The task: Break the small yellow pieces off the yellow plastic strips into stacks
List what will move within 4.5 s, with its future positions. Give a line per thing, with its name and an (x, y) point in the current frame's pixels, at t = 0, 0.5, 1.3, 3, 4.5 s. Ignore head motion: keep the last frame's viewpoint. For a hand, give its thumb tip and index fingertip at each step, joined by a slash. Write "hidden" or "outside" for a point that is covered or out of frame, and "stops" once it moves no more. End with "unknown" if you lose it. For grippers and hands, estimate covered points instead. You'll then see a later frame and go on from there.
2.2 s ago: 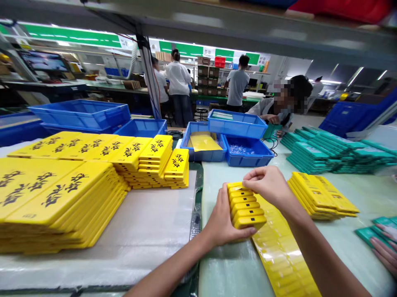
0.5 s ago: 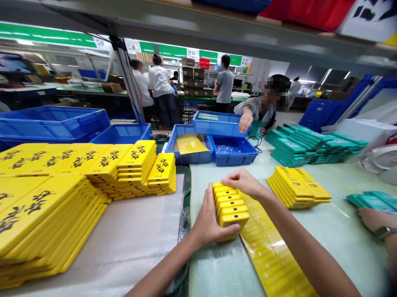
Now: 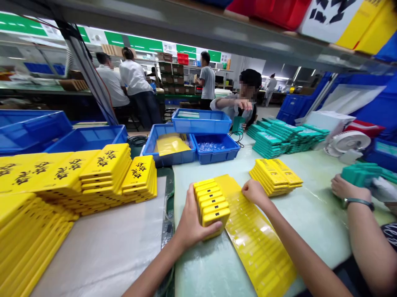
left hand: (222, 222)/(196, 182) (219, 221)/(194, 183) (218, 221)/(191, 183) (220, 231)/(191, 187) (224, 230)/(196, 184)
right hand: (238, 189)/(243, 192) (212, 185)/(216, 184) (213, 183)/(216, 183) (215, 186)/(216, 185) (213, 181)/(216, 183)

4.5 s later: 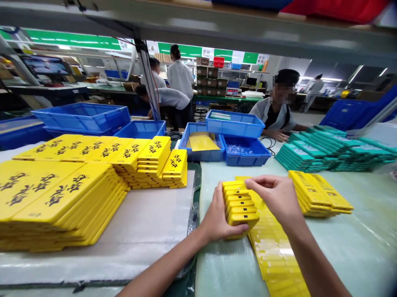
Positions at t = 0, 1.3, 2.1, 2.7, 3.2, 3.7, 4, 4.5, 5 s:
small yellow sticker strip: (243, 179) (252, 203) (249, 208) (247, 180) (248, 183) (239, 188) (237, 188) stops
right hand: (246, 181)/(247, 183) (242, 185)/(240, 191) (240, 185)/(239, 190) (247, 179)/(249, 184) (252, 182)/(252, 187) (240, 191)/(243, 185) (240, 193)/(240, 186) (240, 194)/(241, 188) (239, 195)/(240, 191)

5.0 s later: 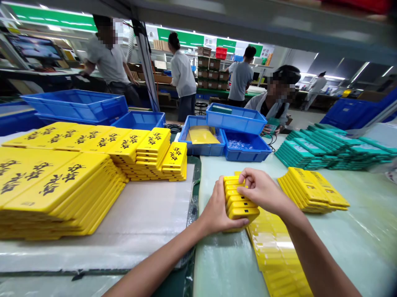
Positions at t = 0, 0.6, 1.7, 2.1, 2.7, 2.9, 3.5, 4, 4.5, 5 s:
small yellow sticker strip: hidden hidden hidden hidden (261, 186) (261, 180) (239, 197) hidden hidden hidden
small yellow sticker strip: hidden hidden hidden hidden hidden hidden hidden (274, 186) (247, 203) (241, 203)
left hand: (250, 225)/(227, 177) (249, 222)/(228, 175) (245, 215)/(224, 173) (244, 214)/(222, 173) (247, 222)/(222, 176) (248, 225)/(223, 176) stops
right hand: (240, 190)/(240, 186) (238, 182)/(231, 178) (268, 196)/(268, 196) (265, 196)/(266, 192) (265, 183)/(266, 187) (269, 179)/(270, 182) (245, 190)/(248, 195) (257, 187)/(260, 183) (254, 198)/(255, 199) (247, 199)/(246, 202)

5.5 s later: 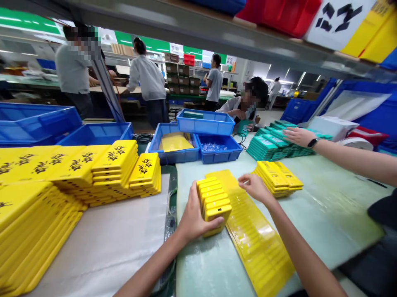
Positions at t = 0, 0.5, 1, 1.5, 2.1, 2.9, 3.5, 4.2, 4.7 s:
small yellow sticker strip: hidden hidden (234, 190) (215, 212) (214, 213) (216, 213) hidden hidden hidden
right hand: (241, 184)/(238, 182) (245, 195)/(239, 195) (238, 189)/(239, 187) (220, 210)/(223, 202) (219, 212)/(220, 205) (218, 203)/(230, 202) (214, 205)/(216, 211) (216, 184)/(218, 189) (209, 185)/(211, 188)

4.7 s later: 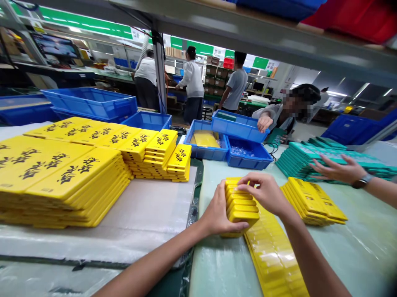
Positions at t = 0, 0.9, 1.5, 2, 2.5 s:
left hand: (250, 229)/(230, 181) (249, 232)/(226, 181) (249, 233)/(227, 180) (244, 238)/(222, 183) (247, 228)/(226, 180)
right hand: (240, 184)/(241, 188) (252, 171)/(251, 175) (251, 160)/(250, 163) (238, 141)/(239, 140) (244, 163)/(242, 166)

